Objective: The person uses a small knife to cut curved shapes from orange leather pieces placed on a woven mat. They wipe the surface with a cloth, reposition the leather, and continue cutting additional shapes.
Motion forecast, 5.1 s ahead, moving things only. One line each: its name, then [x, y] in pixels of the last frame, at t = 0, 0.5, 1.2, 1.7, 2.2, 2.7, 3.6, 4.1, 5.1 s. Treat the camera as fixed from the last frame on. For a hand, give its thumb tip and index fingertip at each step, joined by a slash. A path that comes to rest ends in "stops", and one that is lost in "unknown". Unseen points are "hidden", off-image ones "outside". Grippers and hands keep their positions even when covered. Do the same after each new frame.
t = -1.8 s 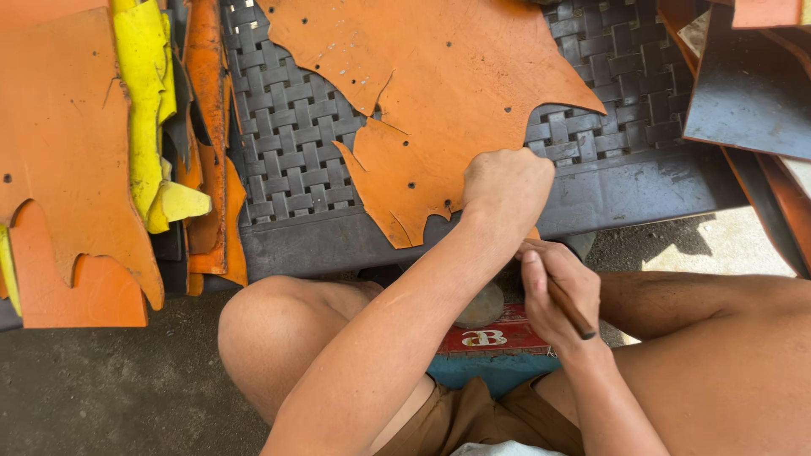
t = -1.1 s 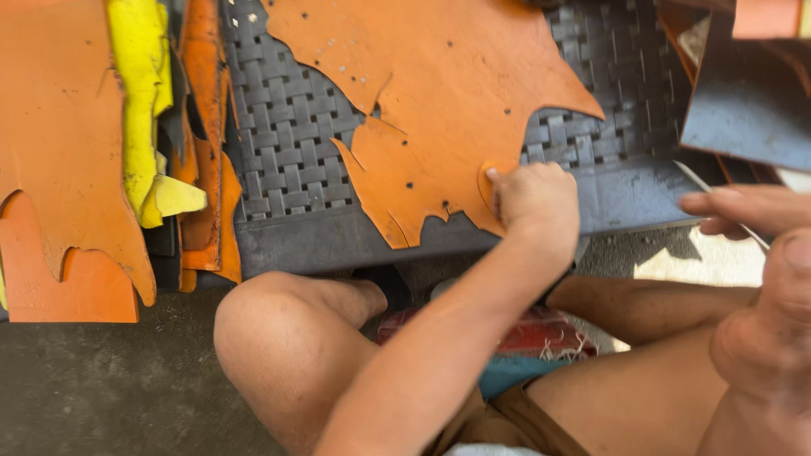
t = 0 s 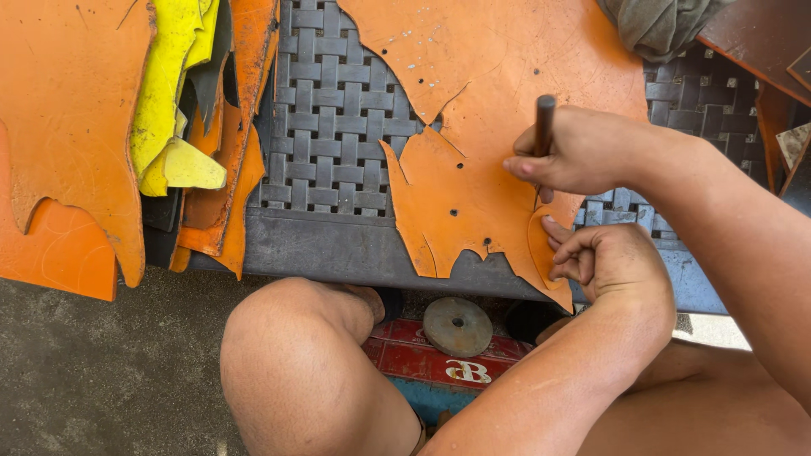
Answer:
large irregular orange leather sheet: [514, 111] [514, 111] [531, 107] [515, 107] [533, 153] [468, 167] [454, 164] [461, 166] [461, 166]
small curved orange leather template: [541, 243] [540, 236] [401, 167] [426, 157] [512, 241] [488, 239] [473, 250] [469, 243] [494, 240]
thin awl-like knife with brown wooden handle: [542, 142] [739, 122] [592, 292] [598, 299] [700, 274] [682, 240] [610, 249] [606, 253] [550, 271]
left hand: [554, 248]/[555, 218] [572, 272]/[561, 252] [427, 211]/[390, 174] [424, 169]/[409, 147] [499, 267]/[488, 251] [486, 255]/[467, 246] [480, 215]/[468, 211] [464, 211]/[463, 203] [513, 270]/[514, 209]
right hand: [504, 169]/[541, 186] [650, 121]/[645, 142] [562, 307]/[592, 290] [568, 304]/[593, 294] [686, 292]/[689, 277] [665, 226]/[678, 214] [572, 256]/[613, 256] [569, 259]/[604, 252] [517, 274]/[547, 264]

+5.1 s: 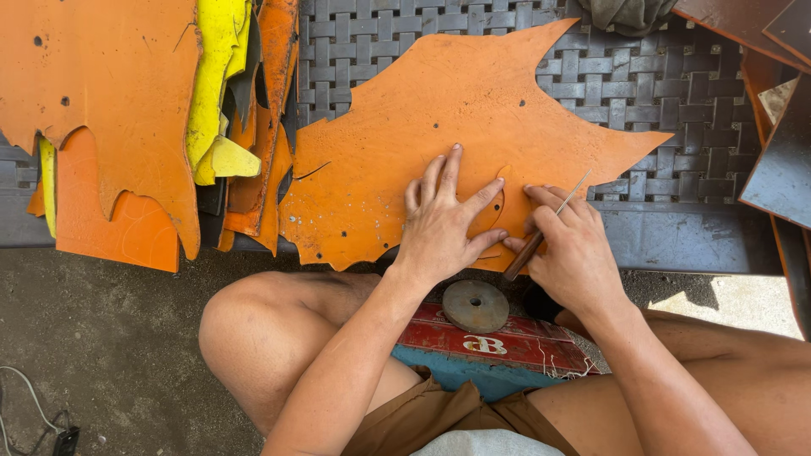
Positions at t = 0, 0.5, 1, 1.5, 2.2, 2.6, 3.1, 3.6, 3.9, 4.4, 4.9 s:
small curved orange leather template: [487, 212] [486, 205] [485, 210] [485, 208] [490, 203] [495, 199] [502, 171] [523, 209] [518, 193] [508, 182] [503, 172]
thin awl-like knife with brown wooden handle: [537, 237] [544, 233] [542, 233] [543, 232] [541, 230] [537, 232] [547, 231] [602, 158] [579, 159] [577, 199] [559, 307]
left hand: [505, 240]/[503, 183] [500, 229]/[497, 169] [499, 229]/[503, 180] [497, 229]/[502, 181] [474, 198]/[497, 172] [496, 222]/[497, 175] [500, 212]/[498, 203] [494, 217]/[506, 183] [496, 221]/[501, 183] [495, 224]/[502, 186] [506, 219]/[502, 203]
right hand: [508, 242]/[535, 231] [514, 240]/[537, 226] [511, 240]/[536, 227] [511, 241]/[539, 229] [511, 238]/[538, 220] [531, 239]/[529, 201] [537, 234]/[536, 197] [567, 134]/[550, 141] [546, 136]/[529, 158] [547, 171]/[541, 191] [539, 260]/[528, 269]

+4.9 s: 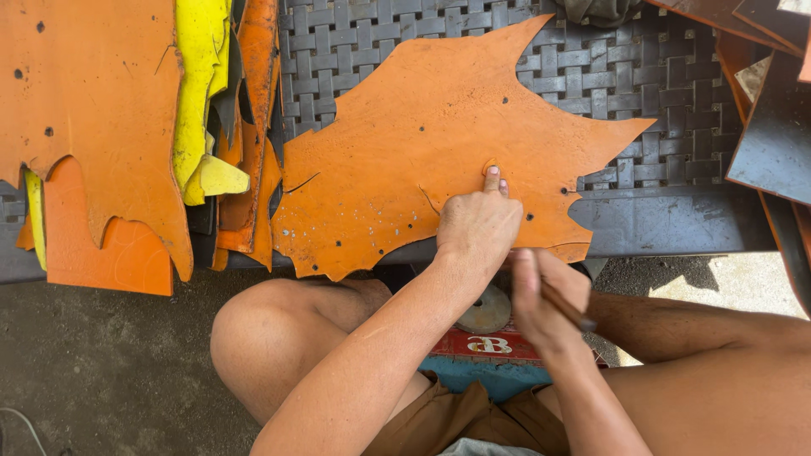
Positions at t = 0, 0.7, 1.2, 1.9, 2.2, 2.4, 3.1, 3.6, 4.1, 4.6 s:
small curved orange leather template: [490, 170] [485, 170] [482, 171] [497, 222] [497, 223] [501, 220] [499, 214] [493, 208] [420, 208] [443, 215]
thin awl-like knife with brown wooden handle: [555, 298] [535, 287] [688, 244] [469, 170] [457, 169] [466, 183] [468, 111] [594, 88] [600, 264] [583, 262]
left hand: [497, 216]/[492, 200] [510, 205]/[506, 207] [523, 207]/[523, 209] [532, 209]/[528, 197] [525, 208]/[522, 188] [522, 206]/[518, 182] [514, 206]/[510, 184] [512, 226]/[504, 211] [430, 250]/[425, 203] [425, 227]/[425, 214]
right hand: [532, 252]/[522, 263] [505, 246]/[507, 258] [620, 186]/[599, 202] [435, 200]/[468, 212] [446, 192]/[470, 193] [448, 180]/[468, 182] [441, 139]/[475, 156] [531, 104]/[534, 121] [565, 267]/[586, 241] [552, 265]/[572, 235]

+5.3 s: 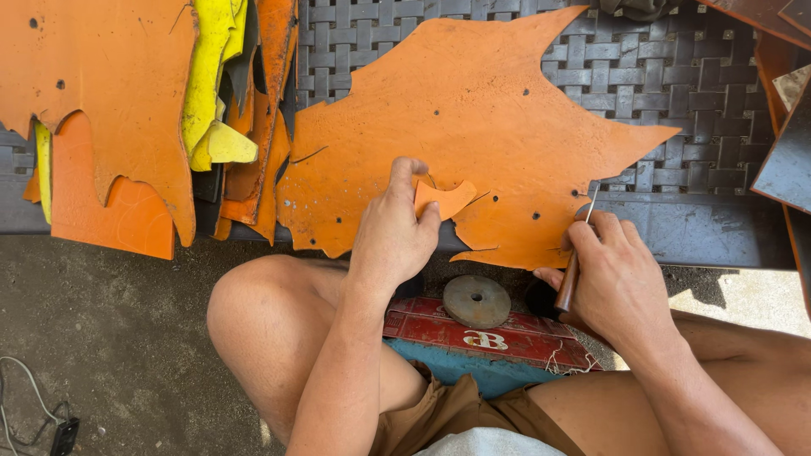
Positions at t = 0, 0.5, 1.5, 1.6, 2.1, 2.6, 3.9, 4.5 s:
small curved orange leather template: [444, 199] [497, 228] [508, 242] [508, 243] [512, 238] [505, 237] [567, 183] [541, 199]
thin awl-like knife with brown wooden handle: [575, 260] [587, 259] [565, 259] [570, 260] [650, 182] [624, 181] [617, 230] [623, 261]
left hand: [435, 204]/[424, 173] [515, 265]/[502, 212] [477, 244]/[476, 222] [478, 244]/[476, 220] [434, 253]/[405, 276] [492, 249]/[472, 208] [493, 205]/[485, 194] [554, 229]/[538, 179]
right hand: [546, 273]/[576, 238] [546, 263]/[577, 238] [539, 263]/[550, 243] [542, 262]/[554, 241] [604, 182]/[638, 156] [584, 182]/[623, 151] [587, 200]/[614, 212] [591, 244]/[624, 247]

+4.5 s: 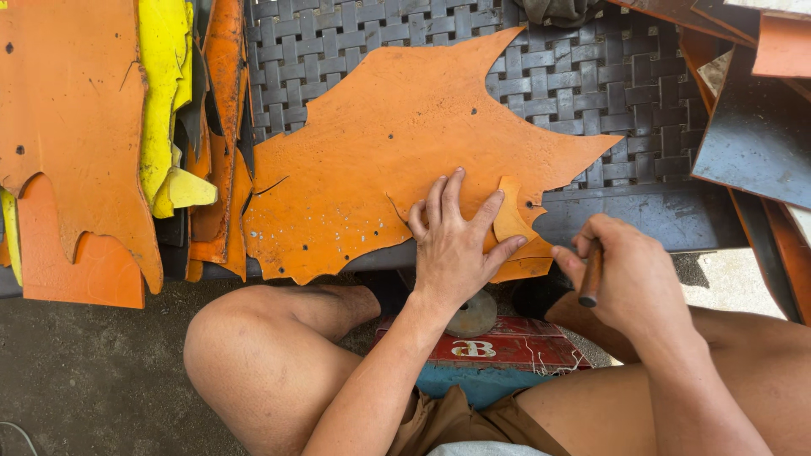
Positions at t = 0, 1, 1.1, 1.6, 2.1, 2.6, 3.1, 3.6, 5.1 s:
small curved orange leather template: [509, 213] [514, 217] [520, 208] [515, 204] [512, 209] [511, 206] [514, 207] [515, 208] [519, 197]
thin awl-like knife with brown wooden handle: [592, 269] [583, 260] [592, 247] [549, 239] [550, 237] [552, 230] [554, 228] [553, 229] [530, 117]
left hand: [522, 243]/[501, 195] [519, 256]/[495, 210] [493, 243]/[496, 198] [487, 210]/[484, 191] [507, 242]/[491, 198] [514, 250]/[501, 203] [506, 248]/[504, 205] [505, 243]/[504, 205] [507, 246]/[504, 241]
right hand: [559, 255]/[591, 255] [564, 250]/[565, 238] [565, 241]/[574, 230] [524, 239]/[548, 217] [525, 246]/[550, 227] [525, 244]/[554, 228] [527, 247]/[557, 230] [525, 246]/[558, 231] [489, 132]/[502, 161]

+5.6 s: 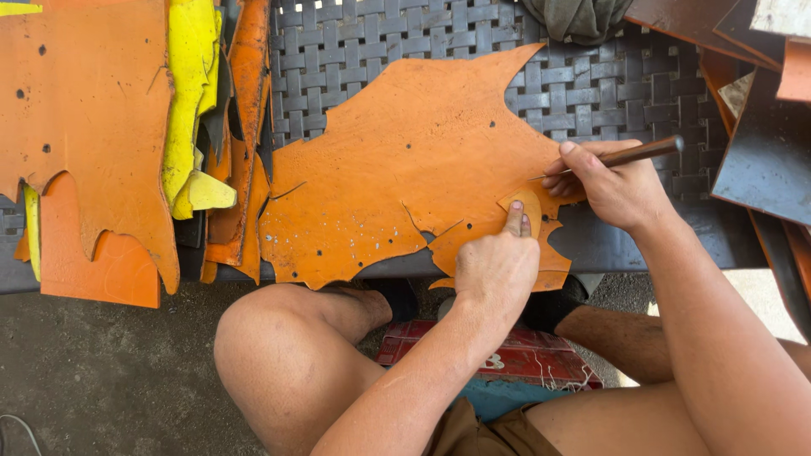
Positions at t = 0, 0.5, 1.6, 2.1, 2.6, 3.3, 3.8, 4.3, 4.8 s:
small curved orange leather template: [526, 209] [526, 211] hidden [516, 207] [528, 252] [529, 254] [538, 219] [367, 211] [395, 210]
thin awl-like knife with brown wooden handle: [621, 157] [611, 204] [535, 340] [765, 274] [526, 188] [497, 210] [643, 159] [625, 266] [618, 255]
left hand: [514, 253]/[515, 220] [514, 246]/[514, 219] [545, 233]/[546, 234] [563, 237]/[559, 241] [590, 255]/[581, 252] [589, 254]/[577, 240] [565, 262]/[556, 246] [393, 238]/[366, 214] [417, 237]/[403, 228]
right hand: [562, 146]/[551, 170] [563, 177]/[552, 196] [513, 306]/[518, 288] [701, 234]/[672, 213] [481, 216]/[521, 235] [490, 223]/[501, 221] [578, 143]/[576, 155] [590, 248]/[596, 225] [579, 246]/[593, 225]

